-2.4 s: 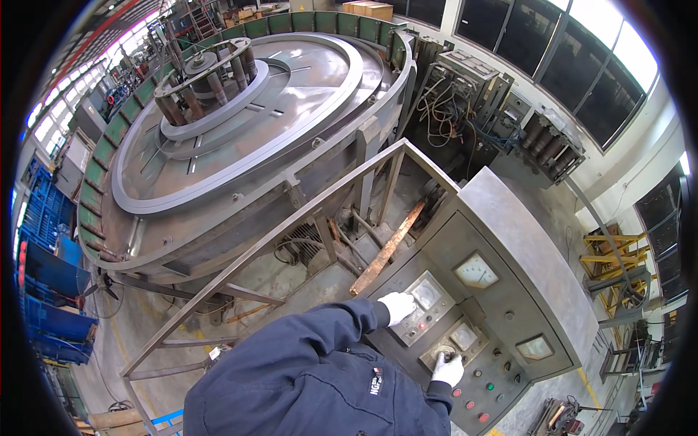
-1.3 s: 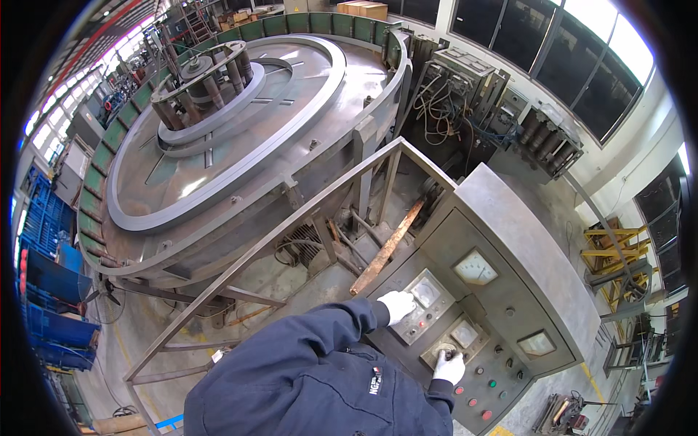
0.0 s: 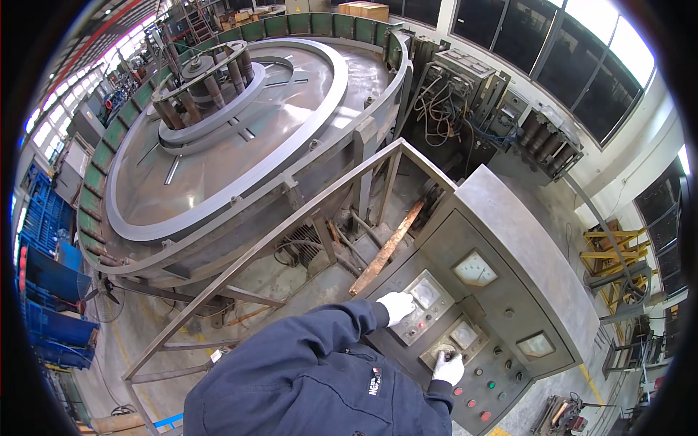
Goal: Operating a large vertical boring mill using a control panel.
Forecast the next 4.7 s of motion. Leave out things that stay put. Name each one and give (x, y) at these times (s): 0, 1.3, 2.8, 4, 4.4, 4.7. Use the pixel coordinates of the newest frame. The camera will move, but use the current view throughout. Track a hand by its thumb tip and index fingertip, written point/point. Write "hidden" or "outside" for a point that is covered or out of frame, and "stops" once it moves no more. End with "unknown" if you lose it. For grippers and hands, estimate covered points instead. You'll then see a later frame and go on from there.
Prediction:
left hand: (405, 314)/(406, 311) (406, 314)/(407, 310) (394, 304)/(400, 301) (410, 313)/(410, 310) stops

